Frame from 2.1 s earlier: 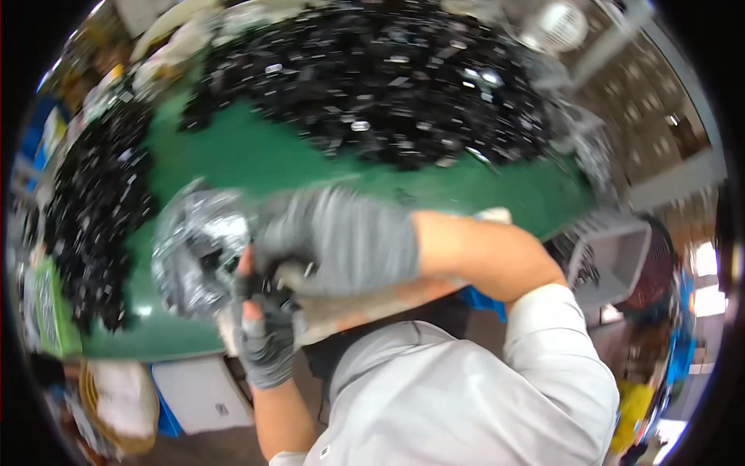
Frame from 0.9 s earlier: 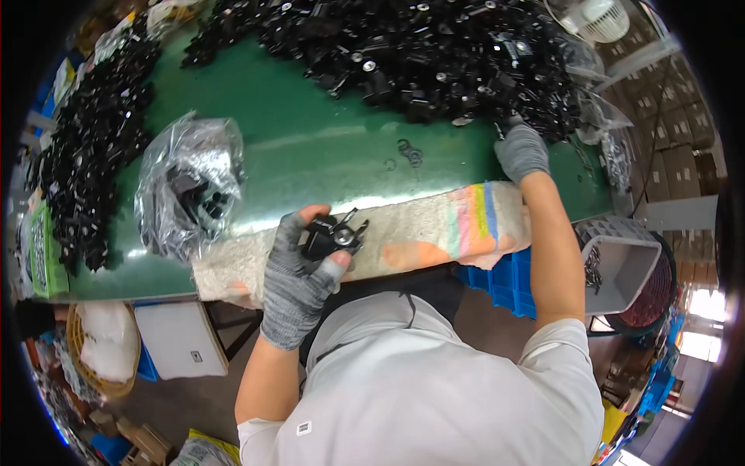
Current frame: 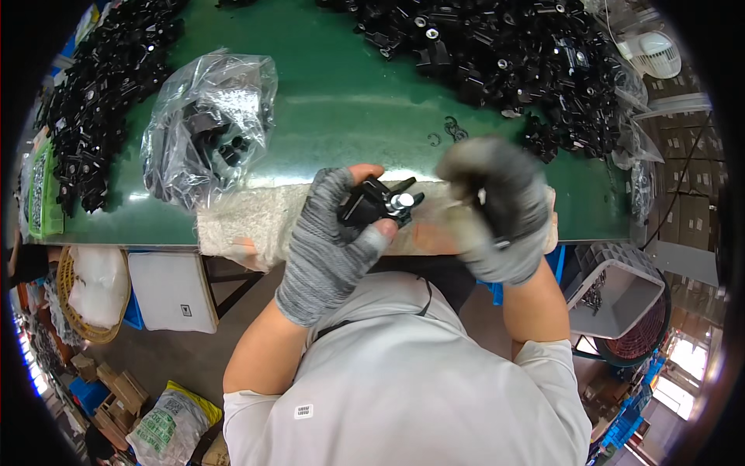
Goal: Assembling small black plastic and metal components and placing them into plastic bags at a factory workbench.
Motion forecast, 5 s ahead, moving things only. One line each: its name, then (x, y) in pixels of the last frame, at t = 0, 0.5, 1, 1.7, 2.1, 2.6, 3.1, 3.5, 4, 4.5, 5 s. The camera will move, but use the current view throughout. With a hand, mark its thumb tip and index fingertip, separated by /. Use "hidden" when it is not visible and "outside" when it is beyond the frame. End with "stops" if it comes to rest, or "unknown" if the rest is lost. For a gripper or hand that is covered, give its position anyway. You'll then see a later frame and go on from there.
black plastic housing: (377, 204) (353, 206) (355, 203) (355, 202) (355, 200) (355, 200) (375, 195) (396, 197) (397, 196) (391, 194) (392, 202)
metal pin with spring: (402, 203) (347, 206) (348, 206) (345, 207) (344, 207) (345, 208) (389, 194) (415, 198) (423, 196) (424, 197) (398, 202)
black-handled pliers: (480, 200) (478, 147) (481, 145) (493, 149) (499, 147) (503, 151) (498, 150) (469, 170) (457, 176) (448, 184) hidden
black retaining ring: (434, 139) (434, 139) (434, 139) (434, 139) (434, 139) (459, 147) (450, 159) (400, 196) hidden hidden hidden
left hand: (390, 226)/(373, 178) (339, 198)/(344, 179) (335, 203)/(344, 179) (331, 205)/(343, 177) (332, 207)/(342, 177) (331, 206)/(344, 179) (379, 211)/(370, 165) (387, 217)/(391, 164) (393, 218)/(395, 164) (408, 207)/(395, 165) (407, 228)/(392, 169)
right hand: (460, 207)/(470, 152) (523, 125)/(515, 77) (521, 121)/(515, 78) (537, 132)/(535, 86) (556, 123)/(553, 94) (557, 139)/(555, 100) (560, 107)/(542, 66) (614, 120)/(527, 1) (580, 125)/(493, 2) (533, 129)/(479, 30) (492, 300)/(457, 60)

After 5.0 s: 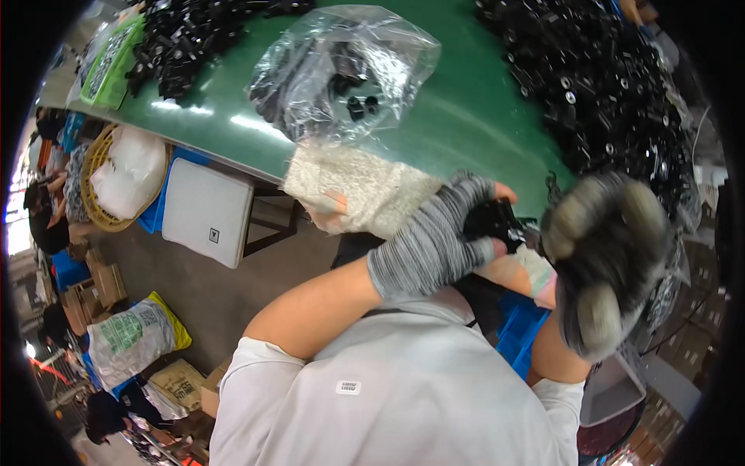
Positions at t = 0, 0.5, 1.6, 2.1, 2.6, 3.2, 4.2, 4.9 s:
black plastic housing: (496, 224) (464, 214) (469, 212) (460, 208) (471, 208) (467, 207) (470, 209) (471, 213)
metal pin with spring: (498, 226) (476, 220) hidden hidden hidden hidden hidden (486, 222)
black-handled pliers: hidden hidden (570, 253) (561, 224) (532, 231) (570, 231) (556, 215) (582, 241)
small black plastic cap: (371, 105) (385, 105) (465, 191) (460, 189) (479, 195) (470, 194) (475, 197) (479, 202)
left hand: (501, 251)/(505, 196) (469, 240)/(462, 187) (483, 201)/(473, 188) (479, 203)/(470, 187) (466, 226)/(479, 182) (488, 216)/(477, 186) (485, 220)/(477, 184) (475, 226)/(476, 187)
right hand: (600, 325)/(642, 174) (391, 92)/(386, 82) (596, 245)/(607, 163) (652, 220)/(630, 110) (615, 257)/(617, 117) (680, 250)/(655, 117) (661, 179)/(615, 87) (664, 256)/(649, 132)

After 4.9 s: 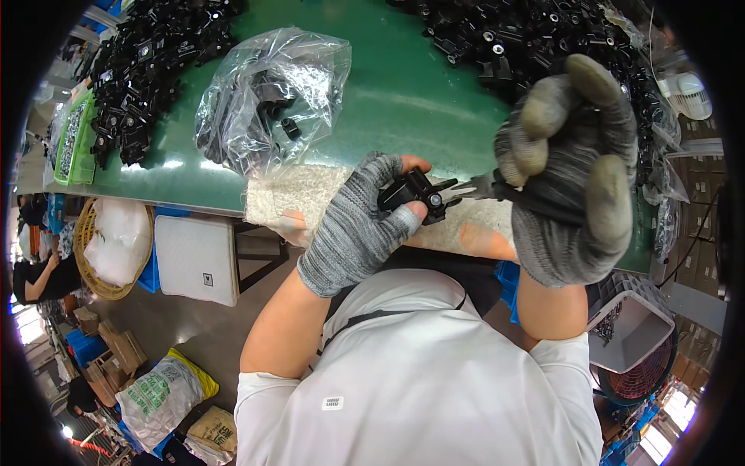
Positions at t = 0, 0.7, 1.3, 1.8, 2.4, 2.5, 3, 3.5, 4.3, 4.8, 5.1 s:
black-handled pliers: (503, 189) hidden hidden (558, 235) hidden hidden hidden hidden (597, 192) (601, 217) (595, 211)
folded patterned towel: (436, 230) (436, 230) (397, 205) (428, 218) (432, 210) (431, 199) stops
black plastic housing: hidden hidden (573, 157) (573, 157) (573, 157) (575, 166) (565, 166) (655, 78) hidden hidden hidden
left hand: (422, 208)/(415, 169) (113, 19)/(98, 27) (320, 235)/(320, 208) (370, 233)/(361, 184) (357, 217)/(348, 188) (360, 212)/(351, 190) (352, 205)/(341, 188) (364, 206)/(354, 188) unknown
right hand: (618, 170)/(549, 36) (584, 166)/(573, 102) (548, 208)/(548, 177) (543, 227)/(551, 201) (571, 178)/(595, 150) (572, 170)/(595, 150) (576, 176)/(579, 158) (645, 78)/(650, 74) (581, 205)/(601, 173) (581, 226)/(603, 199) (587, 217)/(603, 190)

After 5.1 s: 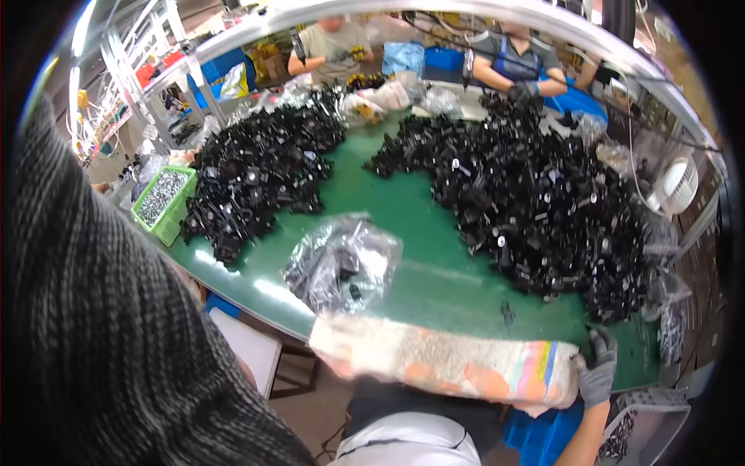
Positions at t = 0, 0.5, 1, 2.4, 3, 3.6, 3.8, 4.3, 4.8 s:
gray plastic bin: (643, 429) (643, 429) (635, 438) (626, 438) (630, 439) (639, 436) stops
left hand: (328, 307)/(304, 246) (303, 348)/(273, 259) (433, 358)/(434, 338) (442, 345)/(440, 332) (441, 341)/(442, 334) (450, 348)/(445, 338) (440, 351)/(434, 335) (463, 363)/(462, 352) (449, 352)/(445, 338)
right hand: (581, 360)/(596, 333) (588, 368)/(605, 345) (641, 438)/(653, 442) outside outside (590, 450)/(613, 432) (593, 445)/(600, 444) (601, 442)/(603, 437) (599, 443)/(606, 441)

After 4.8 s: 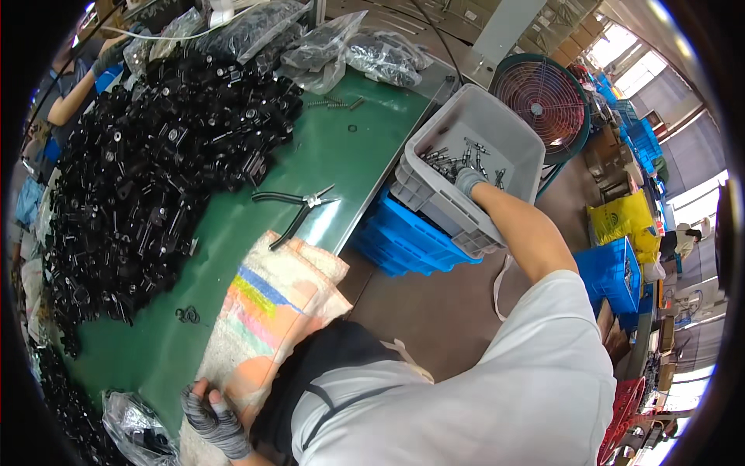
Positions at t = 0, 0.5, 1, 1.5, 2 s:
handful of metal pins: (458, 172) (467, 170) (481, 139) (231, 186) (214, 253)
left hand: (214, 393)/(203, 385) (214, 391)/(203, 384) (216, 391)/(203, 384) (333, 336)/(314, 293) (300, 305)/(272, 271)
right hand: (451, 186)/(456, 174) (458, 186)/(464, 166) (481, 150)/(483, 128) (251, 203)/(229, 170) (236, 226)/(204, 197)

